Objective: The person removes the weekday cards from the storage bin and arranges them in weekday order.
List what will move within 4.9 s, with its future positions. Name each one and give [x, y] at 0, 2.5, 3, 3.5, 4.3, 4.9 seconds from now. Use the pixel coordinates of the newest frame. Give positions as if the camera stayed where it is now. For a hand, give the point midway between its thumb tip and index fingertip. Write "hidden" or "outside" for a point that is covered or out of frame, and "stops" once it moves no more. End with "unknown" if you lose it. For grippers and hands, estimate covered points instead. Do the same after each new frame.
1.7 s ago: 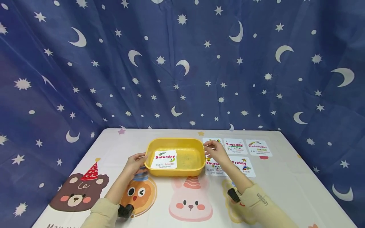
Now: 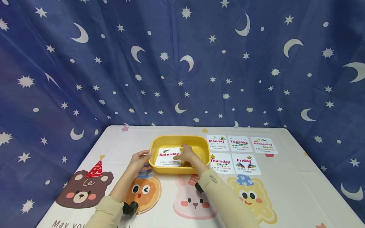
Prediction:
Saturday word card: [169, 156] hidden [177, 155] [179, 151] [187, 149] [196, 150]

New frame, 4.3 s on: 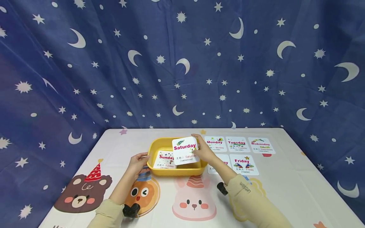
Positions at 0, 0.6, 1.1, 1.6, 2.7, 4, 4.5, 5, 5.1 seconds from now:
Saturday word card: [185, 151] [194, 151] [206, 154] [218, 159] [264, 161] hidden hidden hidden [270, 165]
right hand: [192, 143] [201, 144] [213, 146] [225, 150] [269, 155] unknown

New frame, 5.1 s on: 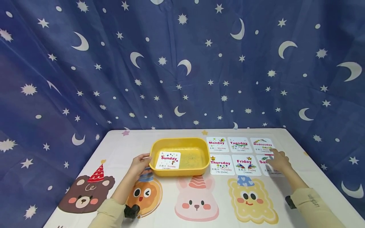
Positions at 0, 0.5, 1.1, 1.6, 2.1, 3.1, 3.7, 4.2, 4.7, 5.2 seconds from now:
right hand: [269, 155] [250, 152] [224, 150] [196, 155] [182, 157] [172, 160] [175, 160] [174, 159] [175, 155] [176, 151]

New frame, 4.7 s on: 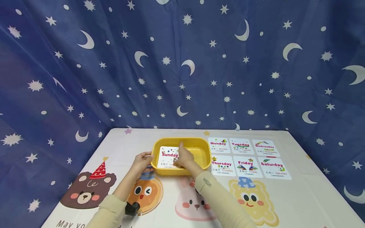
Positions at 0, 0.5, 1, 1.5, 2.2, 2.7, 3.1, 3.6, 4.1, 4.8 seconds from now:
Sunday word card: [169, 157] [169, 156] [172, 152] [178, 150] [190, 157] [202, 162] [211, 172] [222, 184] [227, 186] [228, 191]
right hand: [176, 154] [177, 150] [180, 144] [186, 142] [200, 148] [212, 153] [223, 162] [232, 174] [236, 177] [234, 184]

